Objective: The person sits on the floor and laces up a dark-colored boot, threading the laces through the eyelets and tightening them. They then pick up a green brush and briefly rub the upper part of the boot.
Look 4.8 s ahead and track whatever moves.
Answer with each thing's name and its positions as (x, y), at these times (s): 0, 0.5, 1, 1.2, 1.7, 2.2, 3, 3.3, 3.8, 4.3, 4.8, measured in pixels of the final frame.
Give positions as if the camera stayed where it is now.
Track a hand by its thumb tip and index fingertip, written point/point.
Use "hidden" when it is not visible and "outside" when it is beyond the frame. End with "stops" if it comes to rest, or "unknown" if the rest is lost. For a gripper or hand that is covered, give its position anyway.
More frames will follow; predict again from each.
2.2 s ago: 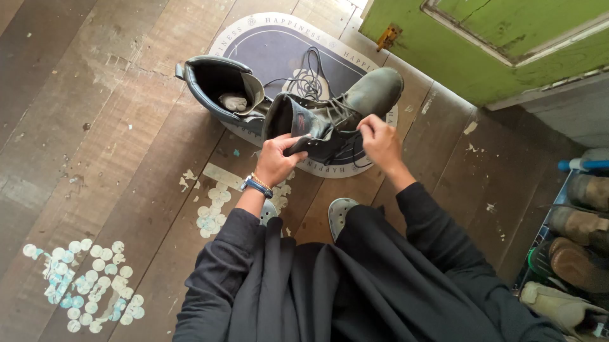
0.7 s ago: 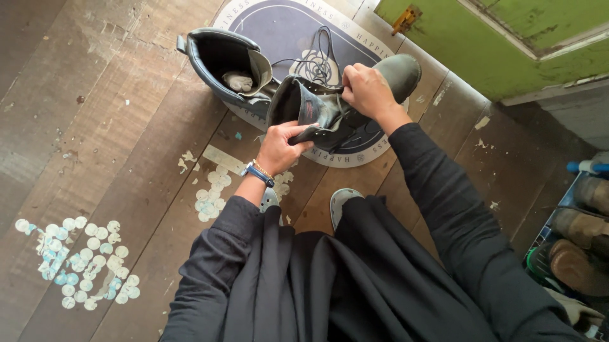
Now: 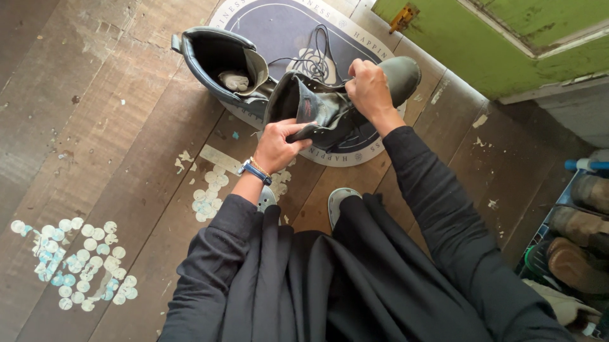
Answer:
right hand: (354, 78)/(353, 74) (342, 87)/(338, 79) (350, 68)/(355, 68) (347, 72)/(347, 72) (348, 69)/(352, 71) (352, 69)/(351, 72) (344, 91)/(348, 88) (352, 77)/(355, 79) (354, 66)/(352, 72) (347, 85)/(346, 80) (347, 81)/(350, 80)

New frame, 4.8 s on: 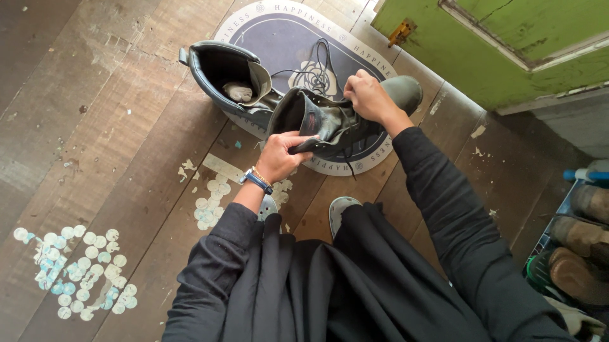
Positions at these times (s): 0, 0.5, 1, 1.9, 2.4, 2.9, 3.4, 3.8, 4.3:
dark leather lace-up boot: (339, 117) (339, 118) (339, 118) (340, 119) (346, 130) (333, 187) (336, 197) (325, 213) (320, 227)
black bootlace: (349, 106) (349, 105) (347, 107) (347, 106) (350, 123) (349, 181) (360, 189) (344, 202) (339, 197)
left hand: (310, 156)/(318, 136) (311, 155)/(319, 135) (312, 155)/(318, 135) (312, 156)/(319, 136) (315, 168)/(323, 149) (312, 213)/(316, 201) (307, 214)/(319, 208) (287, 229)/(298, 221) (312, 232)/(290, 222)
right hand: (348, 94)/(350, 93) (353, 87)/(350, 86) (343, 94)/(346, 93) (345, 91)/(346, 93) (357, 110)/(343, 112) (357, 173)/(355, 169) (366, 177)/(365, 180) (350, 198)/(351, 196) (345, 193)/(346, 191)

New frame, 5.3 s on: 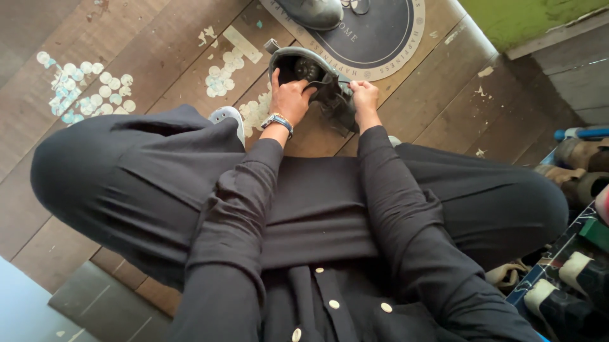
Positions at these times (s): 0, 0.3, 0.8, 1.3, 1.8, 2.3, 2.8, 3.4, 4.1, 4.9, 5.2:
black bootlace: (344, 88) (342, 89) (347, 89) (339, 91) (339, 89) (342, 89) (343, 85) (344, 83) (350, 82) (355, 80) (361, 85)
right hand: (352, 81)/(350, 84) (346, 82)/(348, 83) (356, 89)/(355, 90) (343, 84)/(343, 84) (345, 85)/(341, 79) (348, 79)/(353, 84) (344, 83)/(344, 83) (345, 78)/(346, 80) (363, 72)/(361, 74) (372, 68)/(368, 68) (384, 67)/(380, 68)

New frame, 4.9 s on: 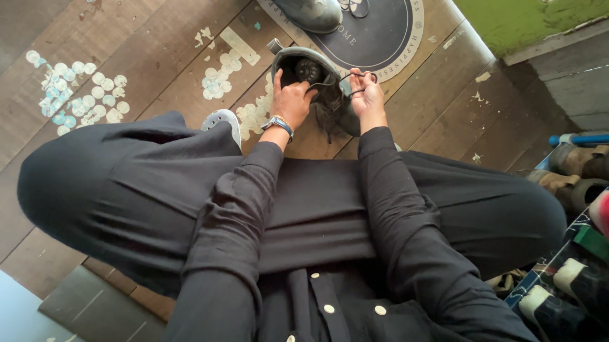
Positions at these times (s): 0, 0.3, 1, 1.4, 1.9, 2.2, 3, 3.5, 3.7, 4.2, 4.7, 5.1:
black bootlace: (353, 83) (359, 88) (356, 84) (338, 103) (338, 101) (332, 105) (332, 106) (329, 109) (331, 107) (334, 107) (334, 112) (330, 112)
left hand: (315, 90)/(309, 92) (315, 89)/(309, 92) (313, 79)/(315, 75) stops
right hand: (370, 71)/(366, 71) (383, 70)/(379, 71) (366, 88)/(372, 79) (336, 110)/(339, 99) (345, 113)/(338, 104) (332, 112)/(332, 104) (333, 110)/(331, 106) (329, 114)/(331, 109) (331, 112)/(330, 106) (337, 112)/(336, 110) (340, 116)/(336, 115) (331, 115)/(330, 114)

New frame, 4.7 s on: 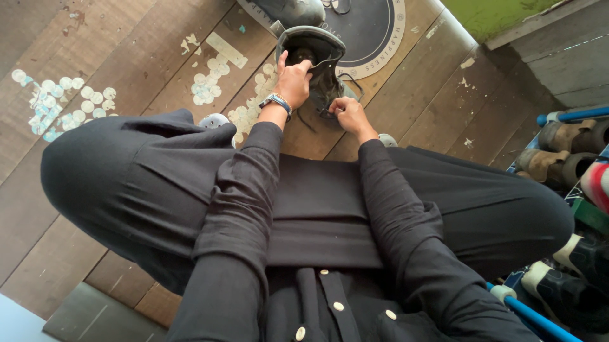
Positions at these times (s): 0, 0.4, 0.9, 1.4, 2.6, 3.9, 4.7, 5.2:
dark leather lace-up boot: (320, 72) (319, 73) (319, 74) (320, 75) (322, 88) stops
left hand: (308, 75)/(311, 72) (308, 75)/(310, 71) (308, 76)/(311, 72) (309, 77)/(311, 74) (309, 84)/(311, 81) stops
right hand: (336, 110)/(332, 109) (327, 109)/(326, 108) (331, 110)/(330, 110) (334, 118)/(327, 115) (326, 118)/(327, 116) (337, 120)/(328, 118) (329, 112)/(330, 109) (330, 123)/(326, 121)

